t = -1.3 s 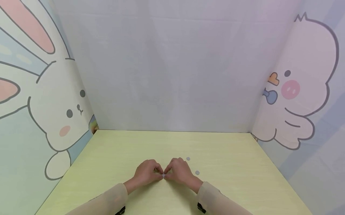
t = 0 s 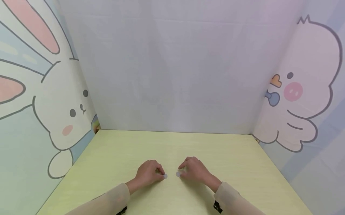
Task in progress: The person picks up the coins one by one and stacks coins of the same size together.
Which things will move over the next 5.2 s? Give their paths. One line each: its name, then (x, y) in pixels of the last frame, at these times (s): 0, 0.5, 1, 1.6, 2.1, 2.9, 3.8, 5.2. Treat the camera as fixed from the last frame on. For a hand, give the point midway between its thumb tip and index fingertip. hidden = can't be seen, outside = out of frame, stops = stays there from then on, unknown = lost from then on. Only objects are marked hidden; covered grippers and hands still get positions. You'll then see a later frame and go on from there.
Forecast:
medium silver coin: (178, 174) (178, 174) (178, 174) (177, 174) (177, 174) (174, 175) (167, 175) (165, 176)
right hand: (179, 175) (179, 176) (178, 176) (178, 176) (177, 177) (175, 177) (167, 179) (167, 179)

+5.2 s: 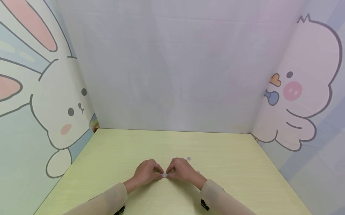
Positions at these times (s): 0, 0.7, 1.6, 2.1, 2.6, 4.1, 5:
right hand: (166, 178) (166, 178) (166, 178) (166, 178) (166, 178) (172, 173) (190, 159)

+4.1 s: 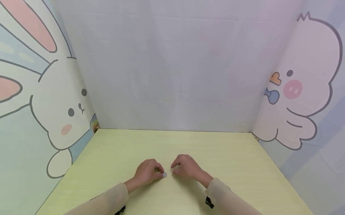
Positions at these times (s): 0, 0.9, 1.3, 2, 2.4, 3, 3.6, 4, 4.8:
small silver coin: (189, 158) (189, 158) (189, 158) (189, 158) (189, 158) (188, 162) (187, 168) (187, 170) (186, 174)
right hand: (172, 173) (190, 159) (192, 160) (190, 160) (190, 161) (189, 164) (187, 170) (188, 173) (187, 177)

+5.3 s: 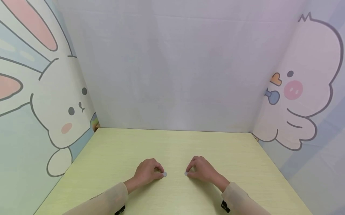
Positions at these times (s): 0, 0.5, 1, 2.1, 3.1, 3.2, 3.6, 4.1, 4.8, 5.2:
left hand: (164, 178) (163, 177) (163, 178) (163, 177) (177, 173) (179, 173) (184, 176) stops

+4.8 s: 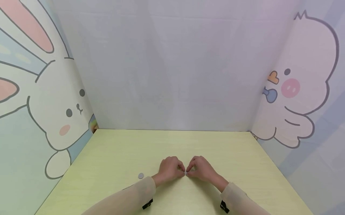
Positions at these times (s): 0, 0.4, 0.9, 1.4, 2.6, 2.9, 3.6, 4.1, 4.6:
right hand: (187, 176) (187, 176) (198, 171) (202, 173) (198, 174) (198, 175) (197, 176) (197, 176) (194, 176)

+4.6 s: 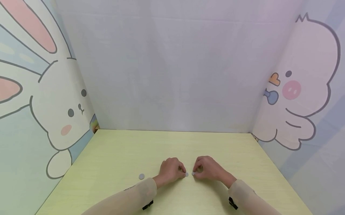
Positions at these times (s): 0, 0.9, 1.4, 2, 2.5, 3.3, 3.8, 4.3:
small silver coin: (194, 173) (187, 174) stops
right hand: (195, 177) (188, 177) stops

